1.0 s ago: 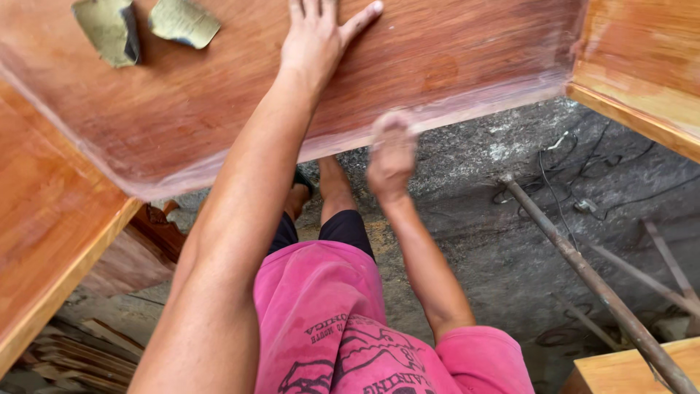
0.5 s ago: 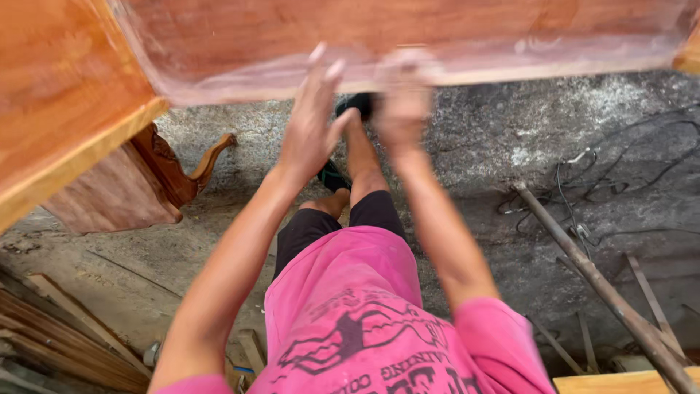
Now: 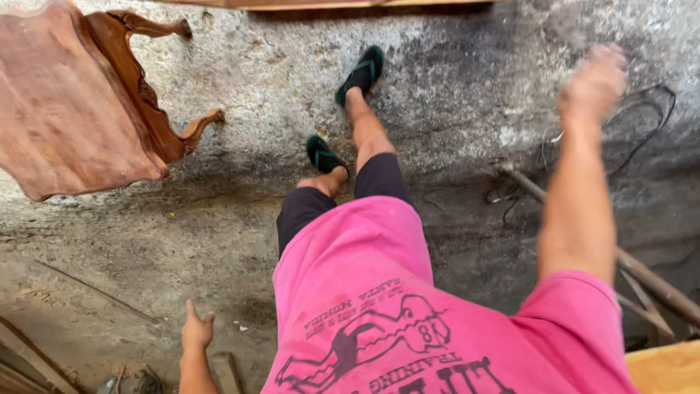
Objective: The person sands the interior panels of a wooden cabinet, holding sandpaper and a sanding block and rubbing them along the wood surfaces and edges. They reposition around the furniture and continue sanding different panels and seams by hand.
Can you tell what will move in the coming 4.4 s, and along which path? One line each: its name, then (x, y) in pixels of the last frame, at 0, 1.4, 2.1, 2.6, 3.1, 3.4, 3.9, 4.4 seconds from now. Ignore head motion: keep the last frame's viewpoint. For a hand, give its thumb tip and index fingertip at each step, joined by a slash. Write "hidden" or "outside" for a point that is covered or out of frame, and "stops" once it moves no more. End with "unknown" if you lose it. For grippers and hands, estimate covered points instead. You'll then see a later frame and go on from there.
small folded piece of sandpaper: hidden (477, 26) (396, 6) (477, 13) (586, 9) outside outside outside
left hand: (220, 305)/(186, 289) outside outside outside outside outside outside outside
right hand: (577, 57)/(581, 42) (466, 28)/(470, 25) outside outside outside outside outside outside

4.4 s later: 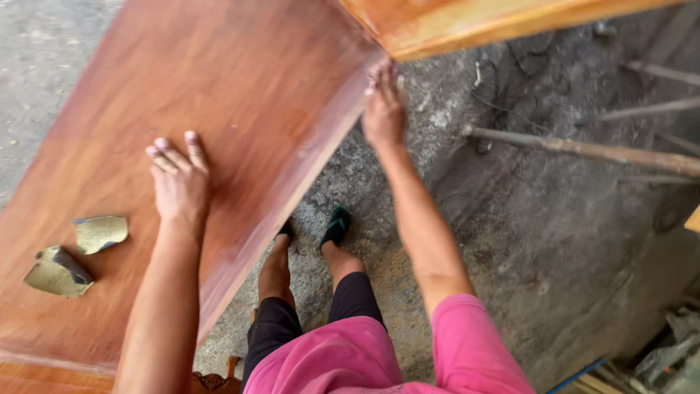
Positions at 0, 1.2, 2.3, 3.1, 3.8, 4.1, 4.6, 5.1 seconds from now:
small folded piece of sandpaper: (392, 79) (572, 220) outside hidden hidden outside outside outside
left hand: (188, 151)/(188, 110) (572, 225)/(561, 216) outside unknown
right hand: (368, 98)/(373, 68) (584, 241)/(573, 225) outside unknown

